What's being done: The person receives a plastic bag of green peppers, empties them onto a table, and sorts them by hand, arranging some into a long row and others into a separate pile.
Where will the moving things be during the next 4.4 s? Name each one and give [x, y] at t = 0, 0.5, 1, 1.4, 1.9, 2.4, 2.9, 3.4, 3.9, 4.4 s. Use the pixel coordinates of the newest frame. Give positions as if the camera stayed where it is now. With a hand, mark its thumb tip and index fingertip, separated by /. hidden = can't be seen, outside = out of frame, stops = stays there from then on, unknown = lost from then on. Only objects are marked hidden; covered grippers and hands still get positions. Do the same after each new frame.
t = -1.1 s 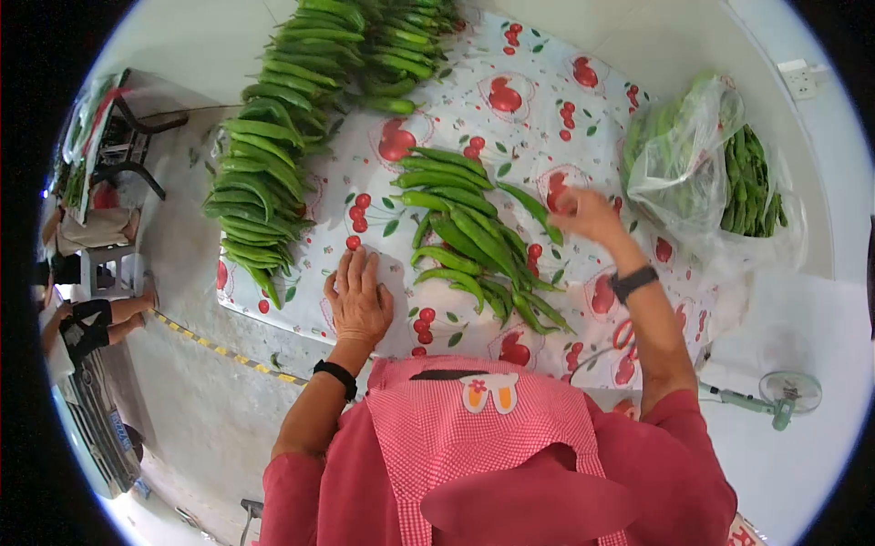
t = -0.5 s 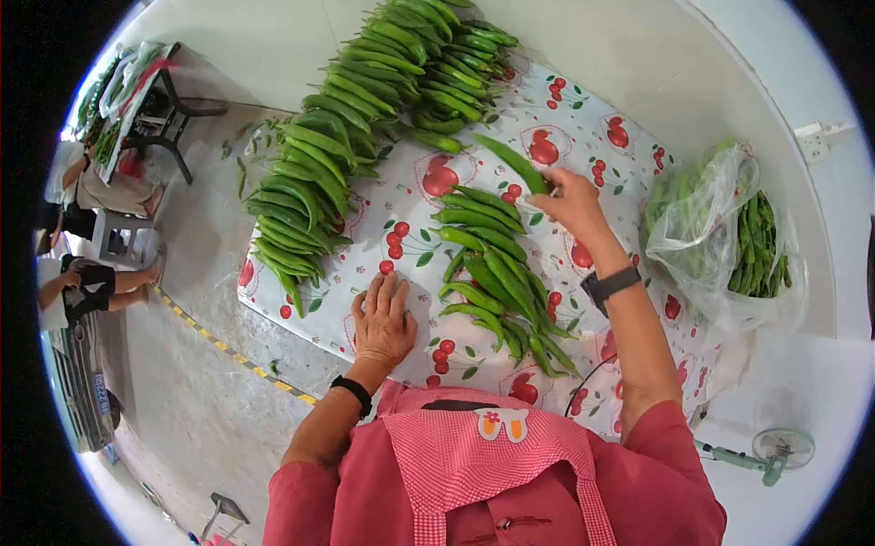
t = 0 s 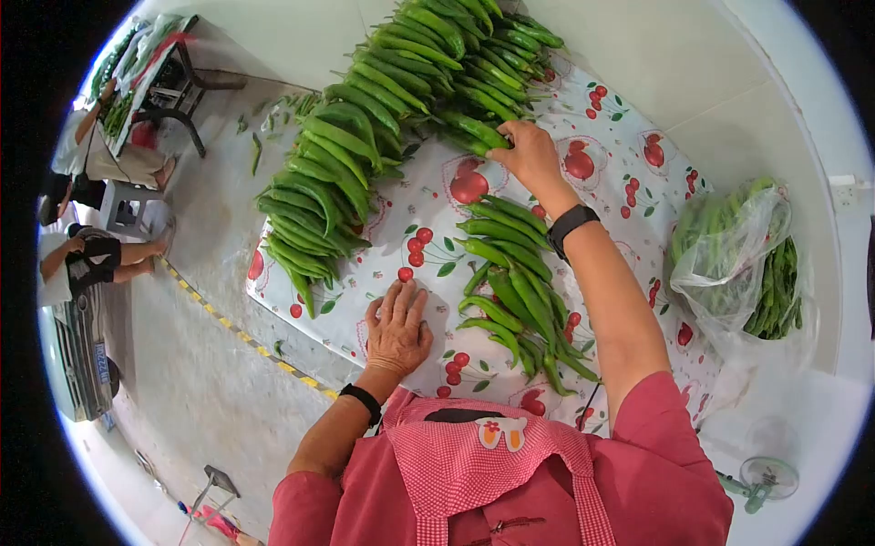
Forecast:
long green pepper: [515, 210] [515, 210] [515, 210] [515, 210] [514, 211] [526, 146] [488, 115] [478, 113] stops
right hand: [490, 154]/[502, 134] [489, 148]/[498, 121] [597, 233]/[600, 214] [565, 258]/[569, 241] [531, 240]/[539, 221] [540, 179]/[546, 166] [501, 138]/[512, 127] [499, 131]/[500, 120] [493, 207]/[495, 182] [480, 233]/[475, 202]

